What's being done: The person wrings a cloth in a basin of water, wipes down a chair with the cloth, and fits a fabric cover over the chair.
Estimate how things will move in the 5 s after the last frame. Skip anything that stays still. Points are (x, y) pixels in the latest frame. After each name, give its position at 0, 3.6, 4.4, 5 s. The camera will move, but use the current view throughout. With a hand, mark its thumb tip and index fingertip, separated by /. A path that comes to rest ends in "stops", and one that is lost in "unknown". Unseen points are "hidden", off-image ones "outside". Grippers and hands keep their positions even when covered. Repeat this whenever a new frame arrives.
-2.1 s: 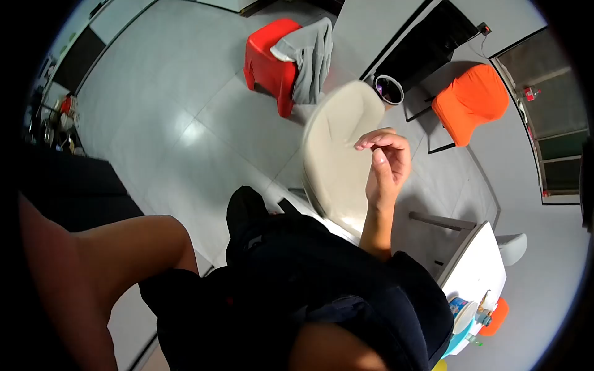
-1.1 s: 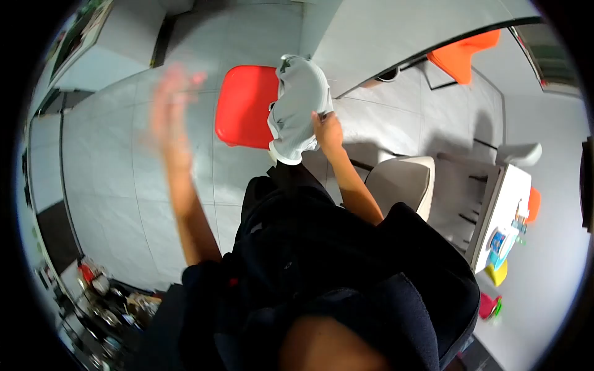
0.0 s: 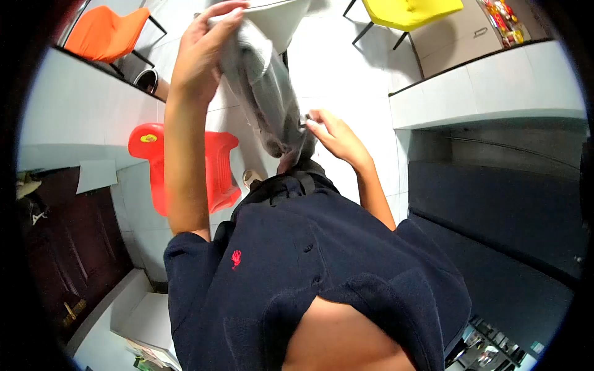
light grey ribbed chair cover: (265, 93) hidden (336, 84) (315, 70)

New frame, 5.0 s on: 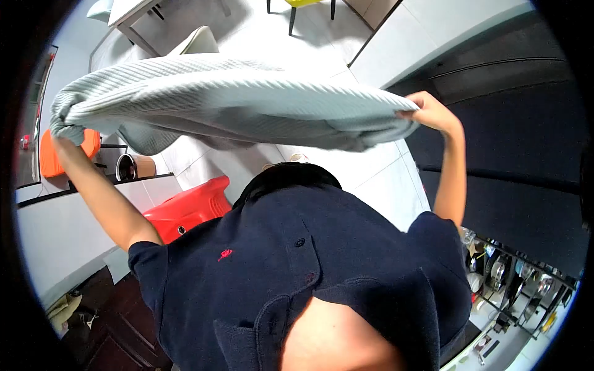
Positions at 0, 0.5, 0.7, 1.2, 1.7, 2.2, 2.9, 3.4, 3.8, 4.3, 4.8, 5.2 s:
light grey ribbed chair cover: (237, 104) (262, 103) (249, 98) (124, 96) (156, 132) (139, 53) (162, 66) (169, 77) (154, 62) (155, 54) (137, 51) (153, 52)
left hand: (63, 107)/(70, 99) (69, 102)/(78, 95) (83, 87)/(92, 83) unknown
right hand: (405, 115)/(401, 111) (391, 41)/(380, 59) (385, 87)/(382, 98) (174, 62)/(169, 29) (226, 80)/(223, 73) outside (201, 24)/(205, 25) (181, 26)/(185, 24) (199, 25)/(206, 25) (176, 8)/(182, 6) (188, 5)/(193, 10) outside

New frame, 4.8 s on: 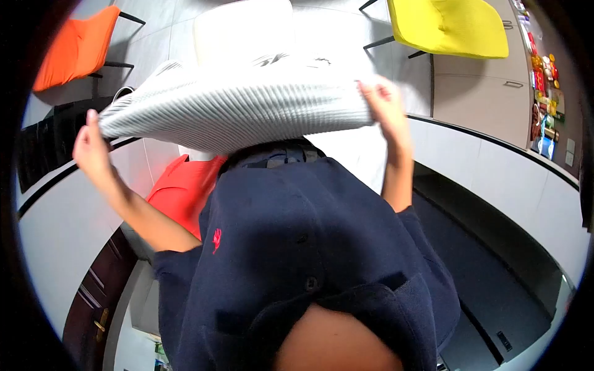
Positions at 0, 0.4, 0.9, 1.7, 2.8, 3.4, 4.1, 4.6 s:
light grey ribbed chair cover: (237, 107) (251, 91) (249, 106) (244, 99) (225, 101) (221, 114) (205, 121) (212, 100)
left hand: (95, 105)/(103, 130) (146, 103)/(136, 103) (166, 139)/(179, 130) (158, 132)/(169, 127) (169, 141)/(180, 131) (159, 152)/(166, 140) (142, 134)/(148, 119) (161, 93)/(161, 90)
right hand: (359, 81)/(354, 85) (368, 51)/(358, 36) (333, 82)/(321, 80) (309, 72)/(301, 72) (237, 129)/(236, 121) (258, 107)/(261, 105) (273, 115)/(278, 115) (242, 109)/(237, 100)

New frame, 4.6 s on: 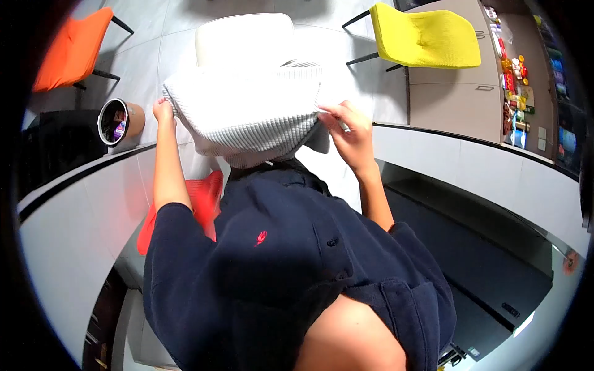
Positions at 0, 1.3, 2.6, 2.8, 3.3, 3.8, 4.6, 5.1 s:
light grey ribbed chair cover: (249, 109) (324, 60) (321, 83) (306, 85) (285, 88) (288, 99) (259, 108) (263, 116)
left hand: (168, 102)/(168, 99) (180, 76)/(173, 79) (192, 114)/(203, 113) (201, 126)/(211, 125) (195, 138)/(204, 138) (212, 138)/(219, 136) (211, 101)/(210, 100) (204, 99)/(206, 95)
right hand: (325, 117)/(324, 108) (334, 51)/(334, 48) (340, 90)/(330, 86) (328, 97)/(318, 92) (325, 104)/(317, 101) (313, 108)/(308, 104) (290, 89)/(289, 89) (308, 89)/(302, 83)

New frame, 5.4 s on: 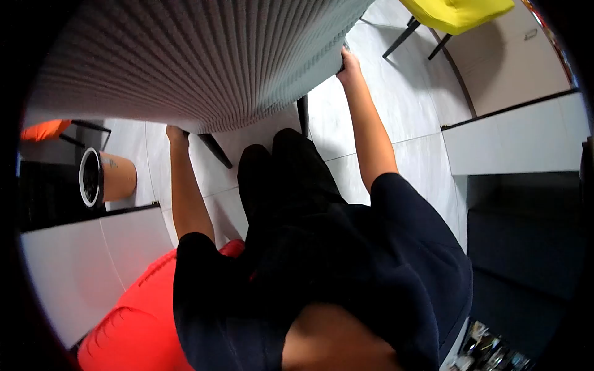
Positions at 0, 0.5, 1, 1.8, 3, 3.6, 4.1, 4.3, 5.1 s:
light grey ribbed chair cover: (200, 60) (220, 10) (220, 10) (220, 10) (220, 10) (262, 27) (221, 0) (228, 2) outside
left hand: (173, 113)/(177, 109) (180, 139)/(184, 140) outside unknown
right hand: (337, 45)/(330, 48) (344, 64)/(341, 67) outside unknown

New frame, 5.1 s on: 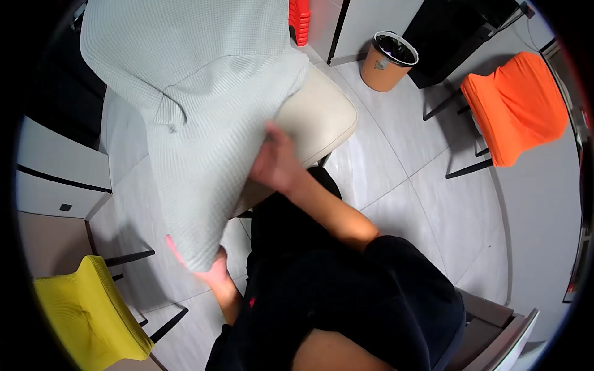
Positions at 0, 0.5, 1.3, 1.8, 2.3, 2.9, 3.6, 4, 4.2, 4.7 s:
light grey ribbed chair cover: (200, 93) (236, 113) (233, 98) (216, 92) (211, 95) (223, 105) (216, 78) (211, 35) stops
left hand: (178, 239)/(175, 219) (188, 239)/(199, 218) (206, 214)/(210, 212) (154, 144)/(147, 133) (149, 126)/(153, 122) (164, 176)/(164, 183) (196, 152)/(179, 140) (196, 149)/(180, 134) (199, 151)/(184, 138) (220, 153)/(216, 145)
right hand: (267, 127)/(241, 132) (382, 122)/(358, 114) (338, 147)/(340, 147) (326, 77)/(329, 67) (271, 59)/(270, 57) (320, 67)/(327, 74) (314, 90)/(330, 76) (318, 86)/(331, 69) (331, 89)/(341, 75) (477, 195)/(473, 203)

